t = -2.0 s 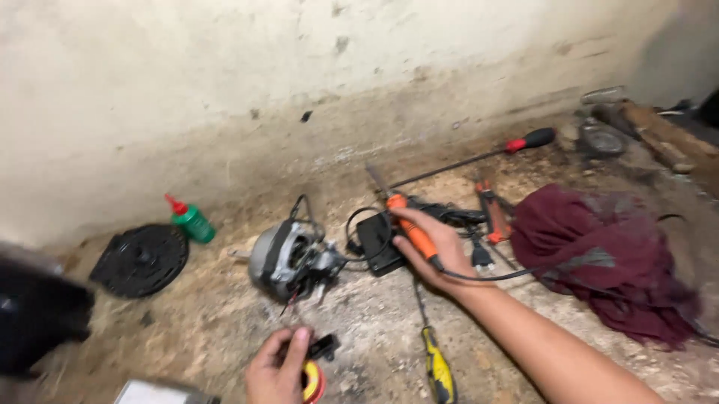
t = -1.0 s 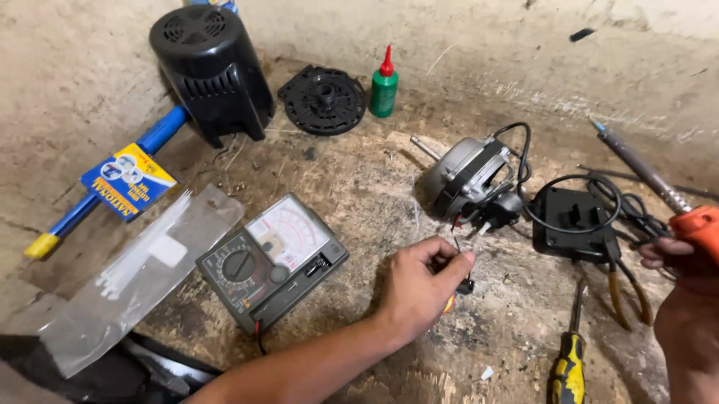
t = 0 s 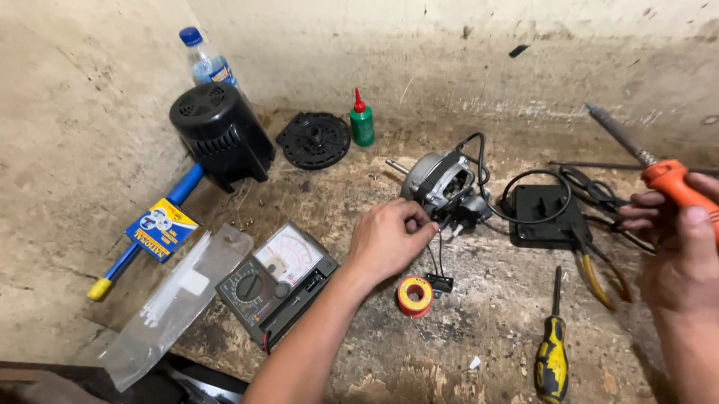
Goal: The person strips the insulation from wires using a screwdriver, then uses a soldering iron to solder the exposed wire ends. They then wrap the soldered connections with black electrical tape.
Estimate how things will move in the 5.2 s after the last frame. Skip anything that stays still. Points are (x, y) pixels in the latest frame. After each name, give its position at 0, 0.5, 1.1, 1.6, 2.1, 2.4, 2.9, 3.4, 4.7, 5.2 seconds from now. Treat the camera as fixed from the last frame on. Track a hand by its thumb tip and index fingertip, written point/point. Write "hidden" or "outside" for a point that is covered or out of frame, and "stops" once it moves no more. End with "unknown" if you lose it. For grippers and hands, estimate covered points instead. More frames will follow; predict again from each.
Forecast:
small black capacitor with wire leads: (439, 283) (439, 283) (439, 283) (439, 283) (439, 283) (439, 283) (409, 263) hidden (392, 251) (390, 246)
left hand: (436, 224)/(426, 228) (422, 231)/(426, 228) (439, 235)/(429, 237) (423, 215)/(419, 222) (437, 220)/(428, 219) (437, 225)/(414, 241) (407, 217)/(404, 221) (405, 223)/(409, 215) (395, 225)/(393, 221) (409, 255)/(411, 253)
right hand: (694, 212)/(690, 178) (685, 213)/(673, 178) (684, 211)/(676, 180) (684, 210)/(673, 181) (683, 210)/(673, 179) (685, 211)/(675, 179) (682, 209)/(659, 182) (668, 199)/(644, 184) unknown

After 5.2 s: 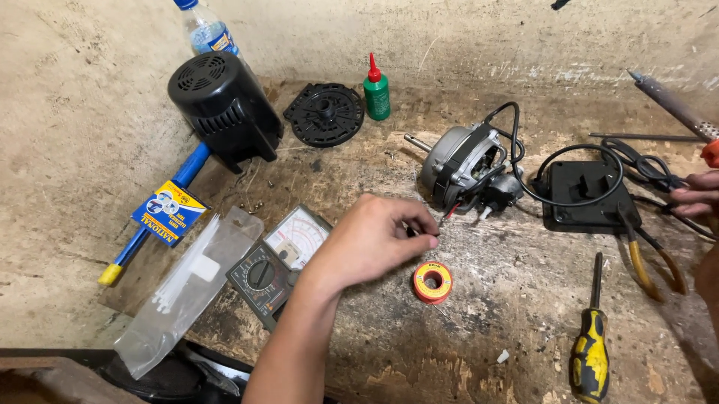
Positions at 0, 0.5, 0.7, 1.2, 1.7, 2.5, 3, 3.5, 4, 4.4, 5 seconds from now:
orange-handled soldering iron: hidden (702, 130) (701, 150) (612, 236) (583, 250) (578, 252) (577, 252) (579, 251) (577, 251) stops
small black capacitor with wire leads: (411, 232) (413, 255) (414, 251) (418, 241) (422, 231) (425, 232) (424, 231) (423, 231) hidden hidden hidden
left hand: (435, 245)/(437, 243) (430, 218)/(428, 216) (431, 218)/(437, 216) (433, 217)/(442, 215) (435, 220)/(444, 222) (436, 218)/(444, 220) stops

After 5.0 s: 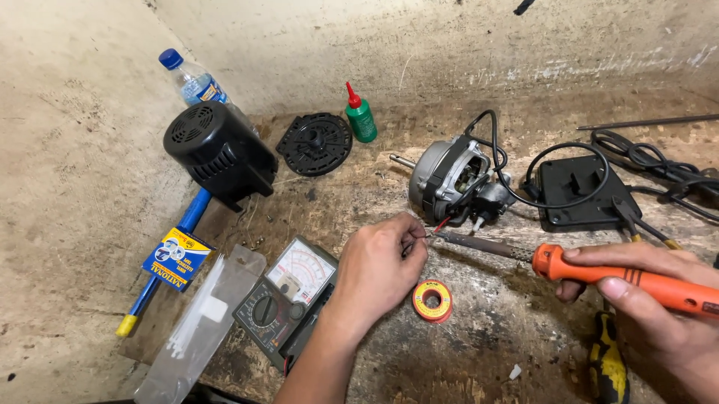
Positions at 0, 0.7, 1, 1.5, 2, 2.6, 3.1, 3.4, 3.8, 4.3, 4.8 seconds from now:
orange-handled soldering iron: (555, 261) (557, 263) (556, 263) (557, 263) (555, 264) (554, 264) (558, 263) (558, 262) (568, 256) (572, 254) (574, 252)
right hand: (598, 281)/(573, 254) (602, 283)/(575, 256) (601, 281)/(573, 258) (602, 283)/(574, 258) (596, 281)/(569, 255) (596, 281)/(567, 259) (605, 282)/(576, 256) (606, 281)/(577, 256) (619, 278)/(587, 250) (620, 275)/(592, 246) (628, 274)/(598, 244)

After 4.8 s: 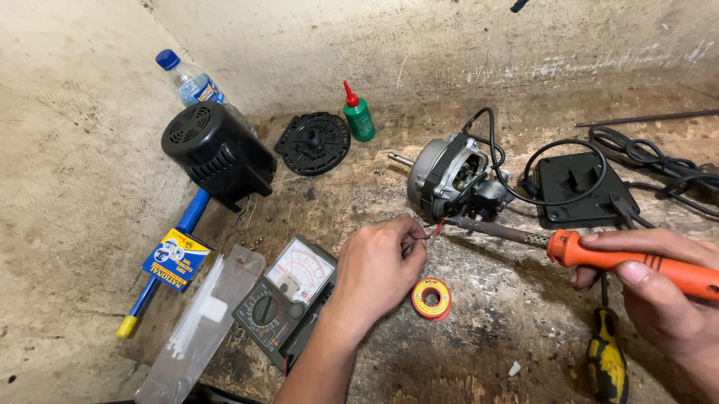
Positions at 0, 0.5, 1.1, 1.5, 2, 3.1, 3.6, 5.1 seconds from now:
orange-handled soldering iron: (571, 248) (576, 241) outside outside hidden hidden hidden hidden
small black capacitor with wire leads: hidden hidden hidden (402, 283) (396, 280) (476, 277) (481, 286) (481, 286)
left hand: (414, 239)/(422, 237) (413, 242)/(419, 237) (418, 253)/(410, 249) (415, 246)/(407, 245) (404, 243)/(398, 246) (426, 252)/(420, 258) (381, 214)/(377, 208) (385, 182)/(380, 179)
right hand: (623, 269)/(594, 240) (638, 260)/(603, 230) unknown

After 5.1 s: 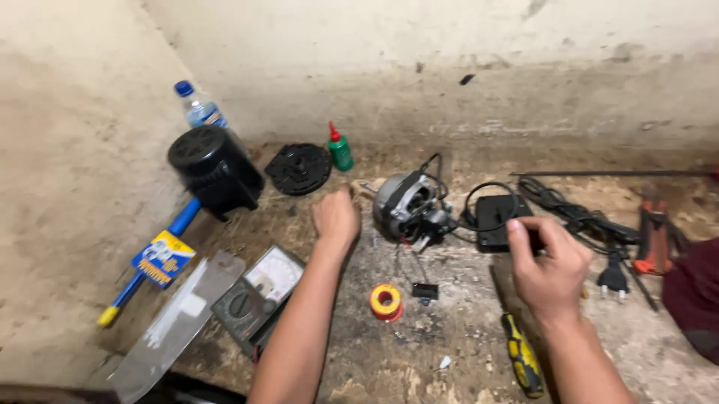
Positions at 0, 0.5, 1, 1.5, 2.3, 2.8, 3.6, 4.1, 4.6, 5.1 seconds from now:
blue and yellow tape box: (164, 258) (164, 258) (164, 258) (164, 258) (157, 239) (412, 166) (441, 223) (460, 226) (394, 206) (304, 208)
left hand: (356, 204)/(352, 202) (354, 218)/(356, 223) (369, 239)/(355, 234) (320, 188)/(308, 204) (180, 242)/(112, 254) (430, 193)/(368, 156) (403, 187)/(431, 192) (412, 200)/(427, 190) (360, 190)/(374, 179) (252, 215)/(271, 204)
right hand: (518, 220)/(515, 226) (508, 232)/(507, 237) (450, 266)/(451, 259) (490, 232)/(488, 218) (492, 232)/(487, 222) (488, 257)/(487, 197) (453, 262)/(451, 236) (498, 251)/(490, 233) unknown

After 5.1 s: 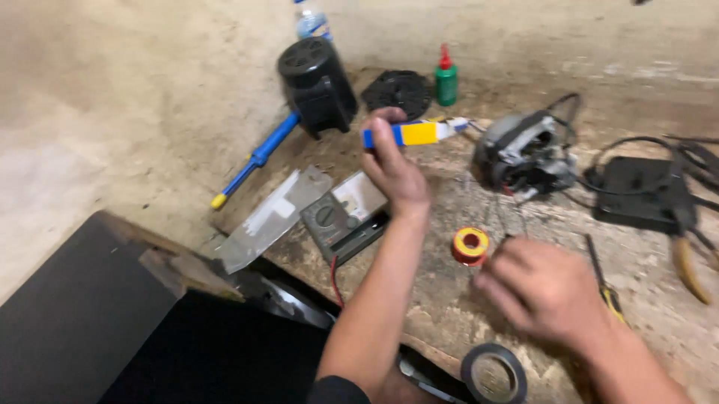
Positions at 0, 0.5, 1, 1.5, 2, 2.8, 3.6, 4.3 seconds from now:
blue and yellow tape box: (413, 134) (229, 154) (271, 176) (273, 183) stops
roll of black electrical tape: (493, 375) (482, 377) (471, 378) (480, 368) (573, 151) (610, 156) (590, 141) (586, 142)
left hand: (372, 126)/(390, 118) (203, 148)/(204, 160) (257, 173)/(214, 174) (469, 355)/(463, 339) (572, 187)/(569, 161) (554, 161)/(586, 143) (591, 183)/(578, 156) (592, 185)/(584, 164)
right hand: (474, 282)/(492, 277) (448, 366)/(452, 350) (474, 374)/(463, 359) (469, 342)/(481, 338) (593, 193)/(621, 116) (595, 200)/(673, 177) (611, 183)/(639, 142) (615, 177)/(636, 153)

